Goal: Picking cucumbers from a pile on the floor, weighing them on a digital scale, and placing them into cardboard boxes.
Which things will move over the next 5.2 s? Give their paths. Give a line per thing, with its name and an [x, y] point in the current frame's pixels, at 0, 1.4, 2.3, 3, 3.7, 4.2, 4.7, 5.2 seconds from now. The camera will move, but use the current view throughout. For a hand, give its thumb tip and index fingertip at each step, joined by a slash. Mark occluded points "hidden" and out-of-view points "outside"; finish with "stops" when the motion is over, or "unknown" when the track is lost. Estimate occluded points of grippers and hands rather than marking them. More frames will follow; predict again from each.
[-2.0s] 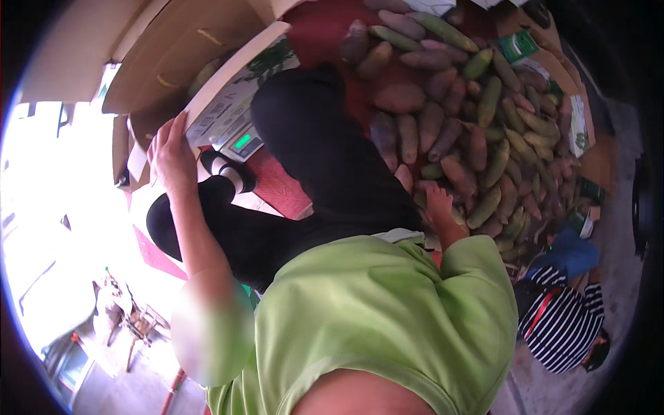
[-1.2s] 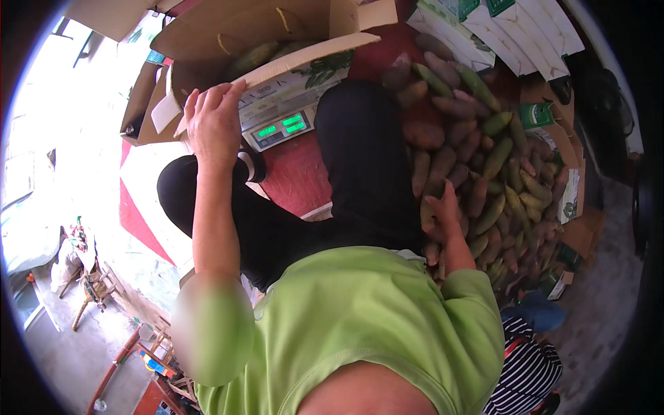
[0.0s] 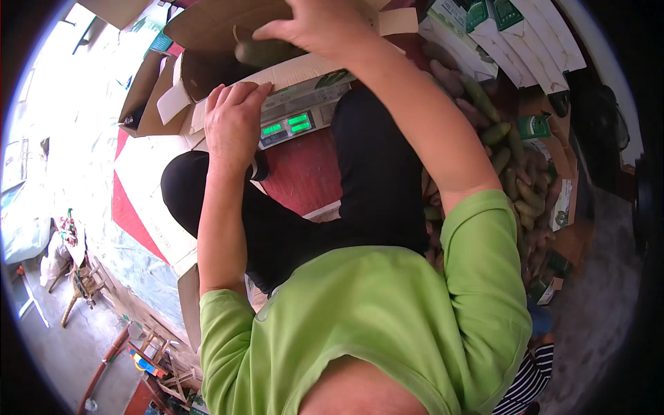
open printed cardboard box with rope handles: [278, 60] [277, 60] [278, 56] [278, 56] [278, 56] [287, 51] [272, 51] [209, 98]
left hand: [256, 102]/[269, 86] [244, 91]/[248, 71] [226, 93]/[230, 73] [209, 97]/[211, 77] [202, 96]/[201, 80] [182, 123]/[189, 118] [187, 85]/[193, 83] [152, 164]/[156, 155]
right hand: [275, 22]/outside [403, 200]/[403, 198] [401, 199]/[402, 195] [415, 146]/[416, 141] outside [389, 25]/[386, 22] [381, 10]/[370, 13] outside/[282, 5]

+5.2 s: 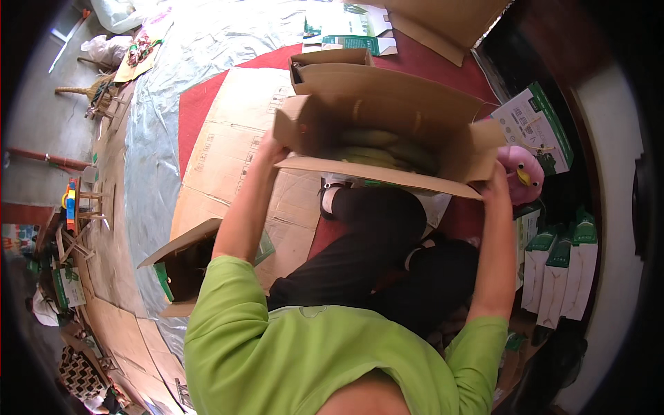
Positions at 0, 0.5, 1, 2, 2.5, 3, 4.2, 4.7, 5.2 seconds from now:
open printed cardboard box with rope handles: [382, 143] [235, 169] [207, 196] [207, 196] [209, 194] [201, 192] hidden hidden hidden
green and white cardboard box: [192, 268] [192, 268] [192, 268] [201, 281] [182, 280] [182, 280] [182, 280] hidden hidden
left hand: [290, 120]/[297, 118] [156, 176]/[165, 175] [178, 224]/[179, 211] [266, 275]/[258, 266] [284, 196]/[281, 190] [270, 187]/[262, 178] [248, 252]/[243, 255] [392, 218]/[404, 211] [455, 226]/[463, 221]
right hand: [484, 152]/[474, 148] [298, 154]/[294, 151] [280, 165]/[276, 156] [344, 138]/[338, 129] [390, 138]/[382, 125] [438, 159]/[433, 146] [506, 205]/[506, 194] [508, 264]/[525, 260] [573, 255]/[582, 240]

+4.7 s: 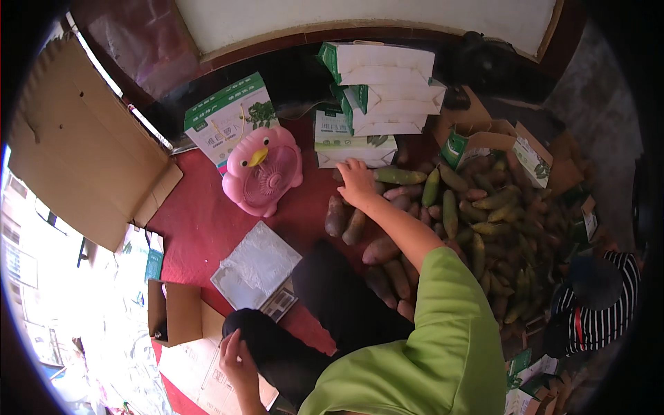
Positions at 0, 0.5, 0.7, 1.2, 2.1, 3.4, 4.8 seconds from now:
green and white cardboard box: [379, 64] [379, 64] [380, 63] [381, 68] [355, 45] [169, 254] [244, 273]
left hand: [243, 345]/[240, 334] [270, 276]/[268, 265] [266, 278]/[265, 269] [267, 276]/[267, 267] [266, 279]/[264, 269] [171, 316]/[161, 313] [220, 301]/[215, 286]
right hand: [341, 187]/[338, 165] [347, 86]/[330, 74] [343, 73]/[324, 61] [350, 83]/[330, 60] [386, 35]/outside [241, 208]/[158, 147] [325, 258]/[322, 248]

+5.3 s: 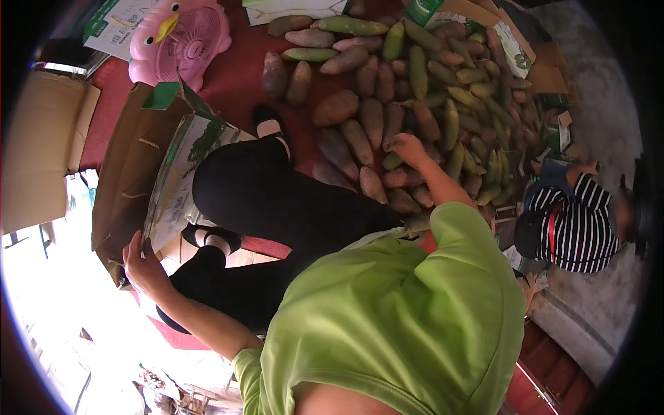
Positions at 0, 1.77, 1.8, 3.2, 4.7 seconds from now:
large reddish-purple vegetable: [403, 177] [355, 89] [350, 85] hidden hidden
left hand: [143, 242]/[136, 232] [150, 247]/[144, 234] [150, 247]/[145, 233] [152, 247]/[150, 229] [141, 236]/[136, 231]
right hand: [392, 145]/[393, 139] [381, 90]/[381, 73] [375, 81]/[374, 63] [183, 165]/[179, 157] [419, 136]/[432, 120]

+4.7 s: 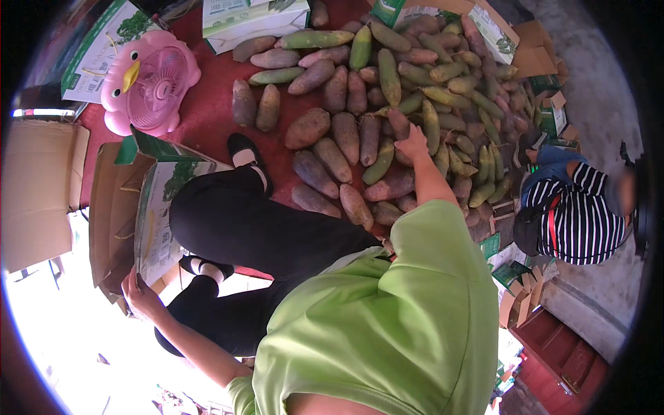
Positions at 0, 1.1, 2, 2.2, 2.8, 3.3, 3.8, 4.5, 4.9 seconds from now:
green and white cardboard box: [140, 213] [141, 215] [136, 223] [133, 230] [137, 228] [146, 216] [143, 210] [144, 210] [138, 213]
reddish-purple vegetable: [398, 122] [369, 140] [327, 118] [227, 96] [125, 221] hidden hidden hidden hidden
green cucumber-like vegetable: [442, 161] [442, 161] [442, 161] [442, 161] [442, 161] [442, 161] [442, 161] [439, 161] [377, 171]
left hand: [136, 274]/[132, 270] [138, 278]/[133, 271] [149, 282]/[143, 267] [150, 282]/[145, 268] [147, 278]/[142, 264] [144, 275]/[139, 264] [138, 275]/[135, 265] stops
right hand: [399, 143]/[412, 124] [370, 151]/[382, 132] [326, 124]/[332, 102] [237, 108]/[231, 63] [152, 209]/[144, 201] [261, 128]/[254, 113] [429, 192]/[430, 187] [422, 177]/[436, 176] [377, 177]/[374, 181]

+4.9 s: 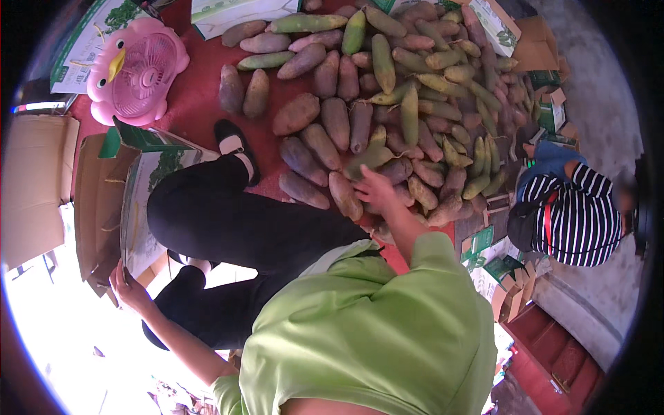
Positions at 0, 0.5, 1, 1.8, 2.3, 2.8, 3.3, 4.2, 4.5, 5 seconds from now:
green and white cardboard box: [124, 202] [125, 203] [126, 207] [118, 225] [118, 210] [129, 213] [132, 203] [131, 200] [126, 207] [119, 222]
green cucumber-like vegetable: [368, 161] [348, 166] [345, 174] [81, 196] hidden hidden hidden hidden hidden [129, 218]
green cucumber-like vegetable: [410, 114] [410, 114] [410, 114] [410, 114] [410, 114] [410, 114] [390, 110] [326, 136] [315, 132] [309, 135]
left hand: [123, 269]/[120, 260] [126, 269]/[122, 259] [132, 274]/[126, 259] [132, 270]/[128, 256] [130, 269]/[127, 255] [130, 268]/[125, 255] [131, 272]/[124, 258] [132, 273]/[123, 258] [134, 278]/[124, 260] [137, 272]/[131, 258]
right hand: [369, 167]/[367, 170] [374, 170]/[368, 148] [368, 183]/[364, 156] [127, 167]/[88, 150] [115, 239]/[110, 231] [307, 86]/[311, 76] [388, 132]/[403, 119] [319, 146]/[325, 149] [334, 149]/[339, 125] [325, 137]/[329, 121]

